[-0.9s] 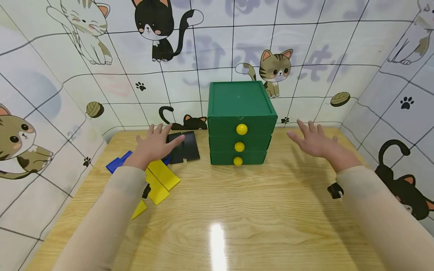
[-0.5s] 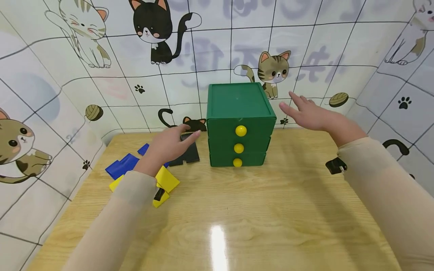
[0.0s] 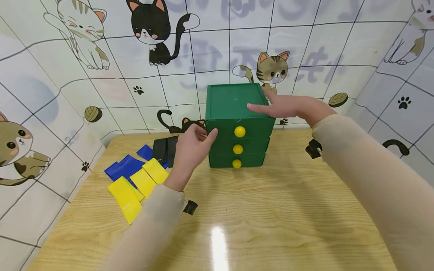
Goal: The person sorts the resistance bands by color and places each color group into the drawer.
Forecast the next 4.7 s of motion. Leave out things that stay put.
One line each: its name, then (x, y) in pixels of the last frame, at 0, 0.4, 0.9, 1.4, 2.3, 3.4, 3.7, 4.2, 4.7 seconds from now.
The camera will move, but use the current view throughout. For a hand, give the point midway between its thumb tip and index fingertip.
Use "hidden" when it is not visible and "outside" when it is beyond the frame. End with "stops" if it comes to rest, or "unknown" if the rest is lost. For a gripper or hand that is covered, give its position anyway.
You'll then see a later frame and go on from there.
green top drawer with yellow knob: (240, 128) (240, 128) (240, 127) (242, 138) (246, 149) stops
left hand: (214, 133) (244, 137) (247, 133) (251, 149) (254, 173) (184, 174) (124, 172) (119, 182) (119, 185)

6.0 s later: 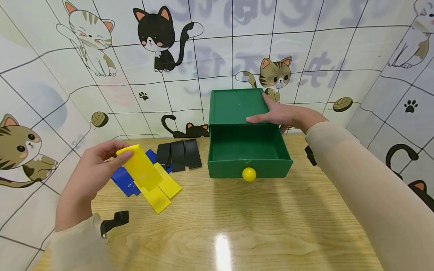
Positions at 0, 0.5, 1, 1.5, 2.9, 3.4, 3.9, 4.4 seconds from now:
yellow resistance band: (141, 168) (160, 169) (174, 173) (202, 177) (222, 145) stops
left hand: (134, 150) (155, 147) (174, 151) (207, 148) (226, 127) (210, 124) (164, 140) (145, 168)

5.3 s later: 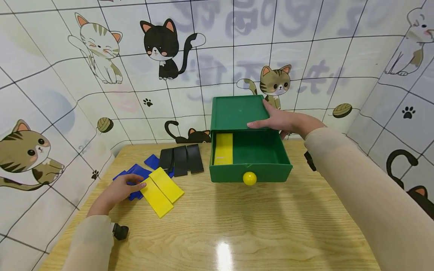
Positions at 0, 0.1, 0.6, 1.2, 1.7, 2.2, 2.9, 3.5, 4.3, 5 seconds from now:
yellow resistance band: (156, 197) (156, 197) (155, 197) (154, 196) (152, 193) (152, 193) (147, 176) (202, 181) (246, 155) (244, 147)
left hand: (147, 183) (147, 183) (147, 184) (145, 184) (143, 182) (143, 182) (146, 160) (205, 158) (248, 129) (247, 133)

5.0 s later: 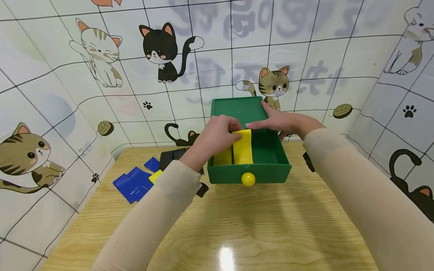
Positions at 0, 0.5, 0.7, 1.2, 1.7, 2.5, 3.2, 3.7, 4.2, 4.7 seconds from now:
yellow resistance band: (155, 177) (155, 177) (155, 177) (155, 177) (155, 177) (155, 177) (155, 177) (155, 177) (168, 188) (169, 187)
left hand: (245, 134) (245, 138) (244, 136) (235, 134) (207, 130) (162, 151) (155, 167) (156, 172) (157, 178) (156, 178)

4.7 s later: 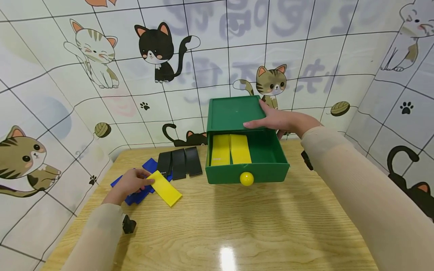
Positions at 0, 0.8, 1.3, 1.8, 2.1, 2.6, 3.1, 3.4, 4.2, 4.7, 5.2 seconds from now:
yellow resistance band: (165, 188) (163, 187) (164, 187) (162, 183) (160, 177) (160, 169) (168, 160) (174, 157) (192, 164) (195, 171) (226, 176)
left hand: (155, 179) (154, 176) (157, 175) (157, 172) (159, 163) (161, 155) (169, 147) (175, 144) (194, 150) (198, 156) (230, 160)

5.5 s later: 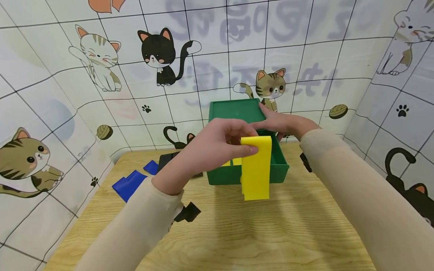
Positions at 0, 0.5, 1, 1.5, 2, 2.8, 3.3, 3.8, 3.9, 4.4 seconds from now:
yellow resistance band: (256, 168) (260, 145) (262, 148) (260, 149) stops
left hand: (259, 147) (261, 121) (262, 132) (261, 142) (262, 143) (259, 138) (238, 131) (245, 170) (248, 175) (251, 182)

